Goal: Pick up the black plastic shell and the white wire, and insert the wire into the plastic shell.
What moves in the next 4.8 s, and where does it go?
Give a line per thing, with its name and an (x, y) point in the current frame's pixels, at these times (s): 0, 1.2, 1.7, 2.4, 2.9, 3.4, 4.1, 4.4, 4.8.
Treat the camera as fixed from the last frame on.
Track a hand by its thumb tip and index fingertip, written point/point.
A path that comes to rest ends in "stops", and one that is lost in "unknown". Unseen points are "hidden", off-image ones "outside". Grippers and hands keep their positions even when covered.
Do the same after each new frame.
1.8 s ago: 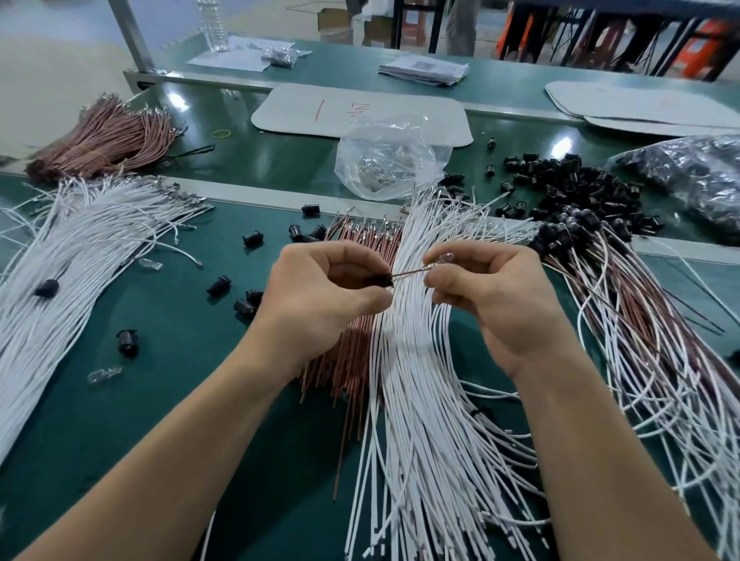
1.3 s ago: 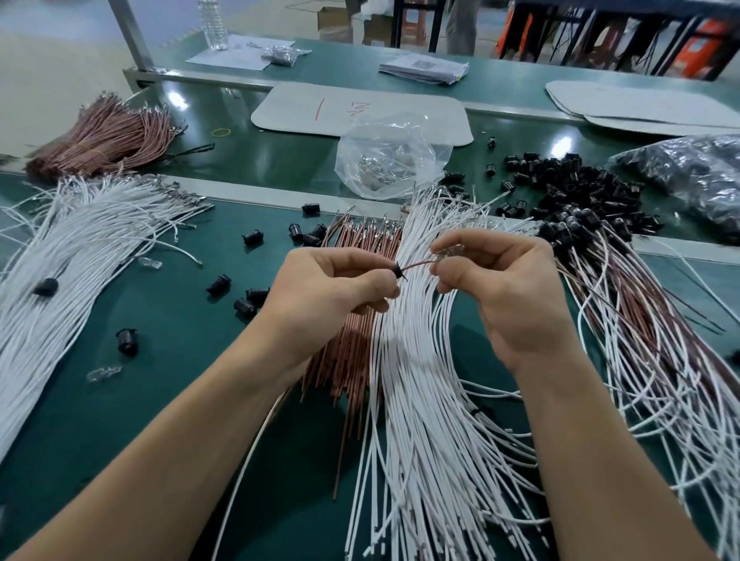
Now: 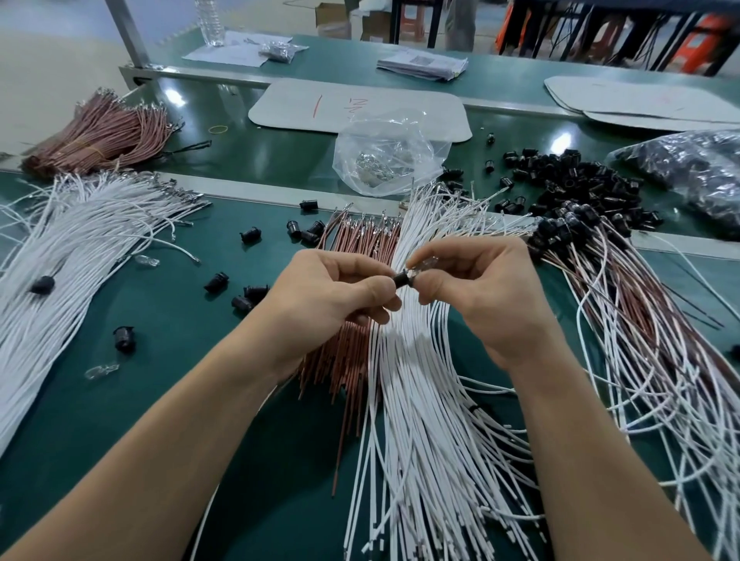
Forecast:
small clear bulb: (425, 265) (421, 267) (417, 269) (414, 258) (424, 254) (431, 249) (438, 249) (442, 248) (458, 243)
left hand: (388, 288)/(397, 285) (385, 273)/(399, 280) (387, 275)/(402, 273) (391, 265)/(403, 275) (396, 266)/(411, 281) (402, 280)/(409, 271) (399, 304)/(404, 278) (381, 298)/(405, 271) (385, 286)/(401, 268)
right hand: (410, 282)/(407, 264) (432, 252)/(401, 264) (418, 253)/(387, 267) (409, 271)/(406, 259) (418, 261)/(415, 256) (426, 255)/(426, 251) (437, 247)/(436, 246) (442, 248)/(439, 243) (438, 259)/(441, 246)

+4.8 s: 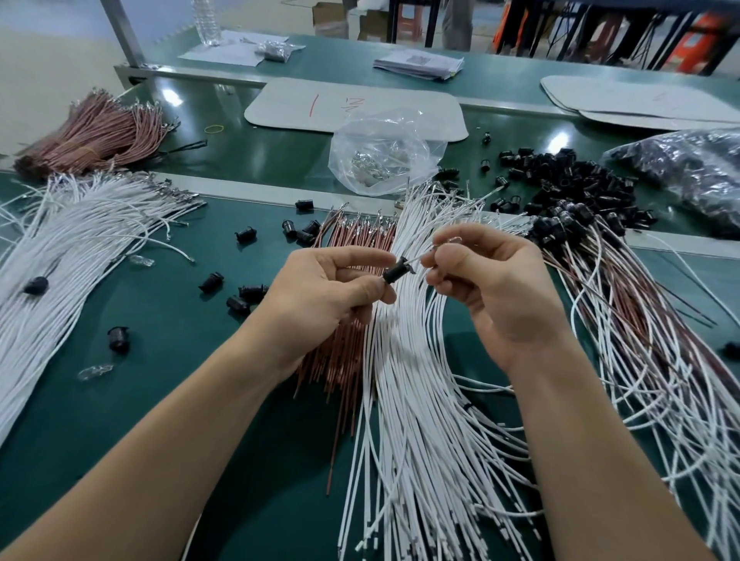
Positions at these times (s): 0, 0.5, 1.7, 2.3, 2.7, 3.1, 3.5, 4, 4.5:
black plastic shell with white and brown wires: (397, 271) (407, 272) (395, 281) (402, 278) (405, 265) (405, 251) (422, 248) (397, 273) (382, 295)
small clear bulb: (451, 242) (446, 250) (437, 259) (444, 255) (452, 257) hidden hidden hidden hidden
left hand: (379, 285)/(395, 267) (381, 300)/(384, 274) (385, 296)/(378, 302) (385, 292)/(382, 279) (396, 284)/(396, 287) (401, 278)/(393, 281) (399, 300)/(398, 298) (388, 257)/(385, 236) (386, 277)/(385, 268)
right hand: (431, 258)/(434, 245) (426, 262)/(430, 253) (401, 273)/(415, 263) (420, 266)/(431, 263) (428, 273)/(431, 249) (389, 273)/(386, 269) (405, 271)/(405, 267) (384, 292)/(388, 283) (374, 309)/(373, 297)

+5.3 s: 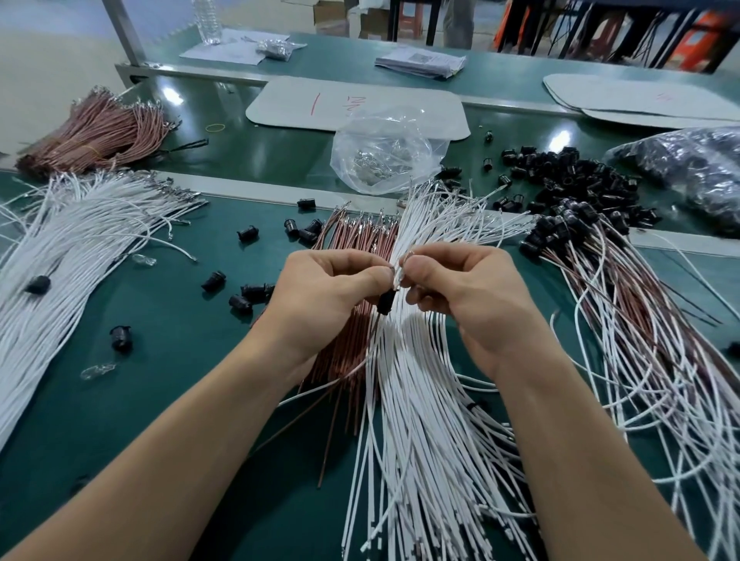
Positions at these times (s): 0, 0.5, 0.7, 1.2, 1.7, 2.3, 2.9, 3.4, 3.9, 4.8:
black plastic shell with white and brown wires: (385, 301) (386, 309) (385, 311) (385, 331) (383, 316) hidden hidden (393, 277) (387, 280) (391, 284)
small clear bulb: hidden hidden hidden (401, 287) (412, 270) (413, 273) (414, 275) (422, 265) (416, 273) (408, 279)
left hand: (389, 278)/(397, 276) (391, 280)/(397, 278) (396, 278)/(397, 273) (396, 303)/(405, 304) (397, 287)/(401, 290) (392, 296)/(399, 255) (379, 290)/(400, 266) (384, 280)/(392, 262) (379, 298)/(388, 281) (385, 278)/(395, 295)
right hand: (402, 267)/(403, 268) (393, 274)/(402, 279) (392, 276)/(401, 278) (401, 301)/(392, 274) (402, 287)/(395, 281) (401, 281)/(402, 258) (406, 290)/(397, 266) (415, 273)/(416, 262) (409, 280)/(411, 264) (394, 288)/(395, 270)

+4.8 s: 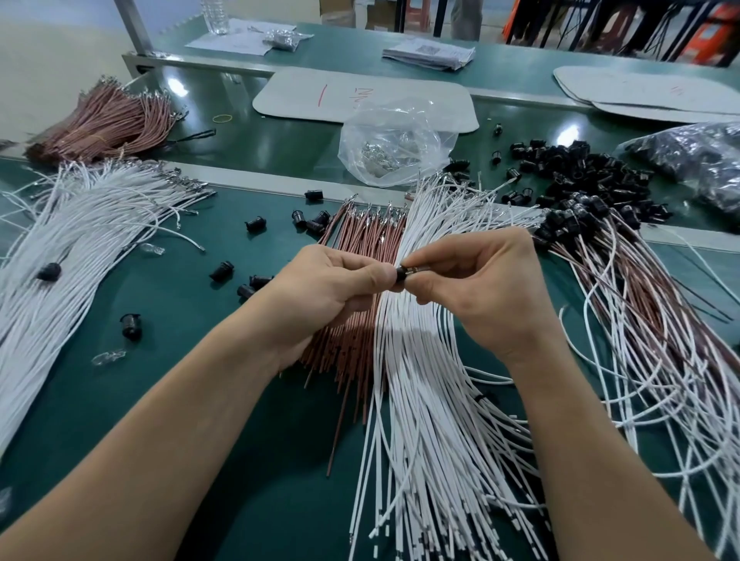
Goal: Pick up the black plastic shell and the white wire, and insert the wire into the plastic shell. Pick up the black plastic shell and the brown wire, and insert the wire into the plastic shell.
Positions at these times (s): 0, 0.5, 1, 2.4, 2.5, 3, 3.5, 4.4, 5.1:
black plastic shell with white and brown wires: (400, 274) (403, 271) (413, 265) (411, 248) (411, 238) (623, 151) (568, 219) hidden hidden
small clear bulb: (417, 270) (418, 267) (422, 262) (420, 243) (420, 234) hidden hidden hidden hidden
white wire: hidden hidden hidden hidden hidden hidden hidden (441, 297) (462, 297)
left hand: (394, 268)/(404, 286) (400, 278)/(403, 282) (413, 274)/(411, 279) (399, 251)/(403, 261) (402, 247)/(404, 258) (409, 371)/(457, 395) (393, 271)/(394, 254) (447, 309)/(439, 239) (441, 320)/(442, 256)
right hand: (404, 279)/(405, 261) (423, 254)/(400, 258) (423, 252)/(401, 258) (401, 269)/(389, 249) (404, 257)/(393, 243) (624, 151)/(609, 151) (591, 244)/(569, 209) (436, 289)/(442, 311) (461, 230)/(445, 231)

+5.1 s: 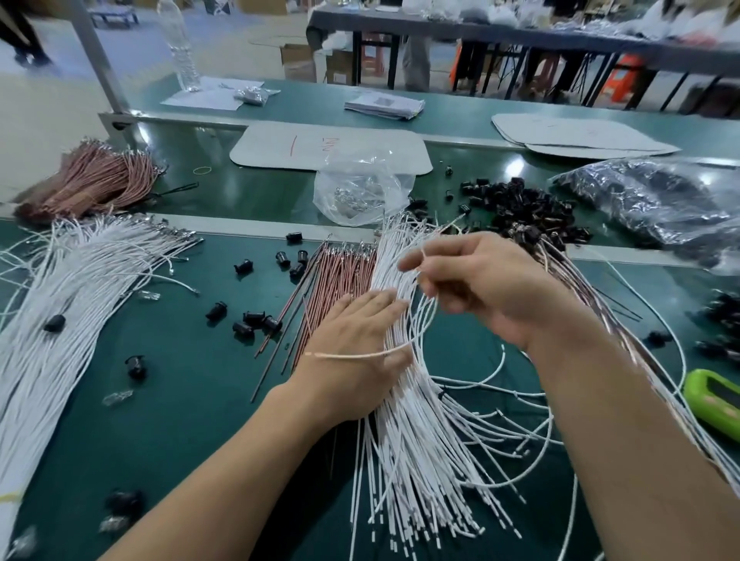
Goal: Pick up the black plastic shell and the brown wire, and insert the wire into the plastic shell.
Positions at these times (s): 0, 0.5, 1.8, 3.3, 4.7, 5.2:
white wire: (425, 318) (472, 263) (451, 253) (452, 255) (415, 265) (437, 239)
black plastic shell: (297, 273) (297, 273) (297, 273) (347, 293) (370, 300) (419, 262)
left hand: (412, 338)/(409, 285) (424, 344)/(424, 285) (267, 278)/(255, 228) (358, 299)/(351, 272) (372, 317)/(374, 265) (339, 299)/(369, 278)
right hand: (420, 265)/(408, 266) (462, 223)/(442, 214) (415, 266)/(410, 268) (422, 265)/(415, 268) (380, 291)/(379, 286) (430, 255)/(424, 252)

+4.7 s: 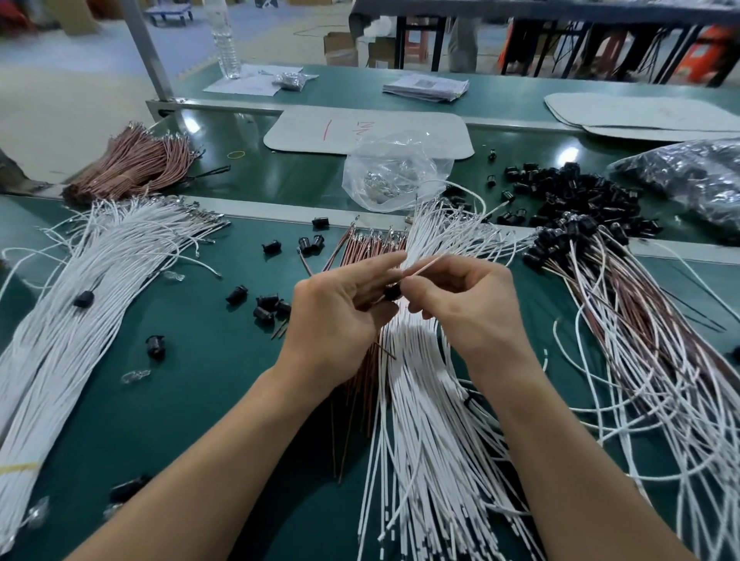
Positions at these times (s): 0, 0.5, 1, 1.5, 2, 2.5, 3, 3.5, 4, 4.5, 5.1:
white wire: (445, 254) (473, 226) (407, 282) (465, 254) (344, 308) (224, 334) (200, 338) (227, 334) (227, 345) (226, 360) (222, 376)
black plastic shell: (392, 291) (450, 250) (406, 304) (535, 231) (411, 277) (322, 231) (333, 239) (387, 273) (389, 279) (393, 284) (398, 268)
brown wire: hidden hidden hidden hidden hidden (348, 320) (435, 291) (510, 246) (513, 243) (503, 247) (451, 228)
left hand: (395, 311)/(399, 253) (360, 289)/(392, 267) (365, 322)/(389, 333) (288, 286)/(306, 286) (396, 275)/(391, 228) (322, 239)/(336, 233) (339, 245)/(341, 245) (390, 281)/(395, 271) (390, 289)/(398, 272) (396, 292)/(398, 274) (398, 281)/(402, 259)
right hand: (404, 282)/(403, 277) (464, 244)/(457, 240) (404, 312)/(392, 294) (530, 229)/(537, 215) (408, 259)/(410, 256) (335, 320)/(357, 327) (439, 283)/(436, 286) (457, 255)/(461, 254) (444, 273)/(444, 274) (426, 272)/(429, 278) (398, 302)/(397, 273)

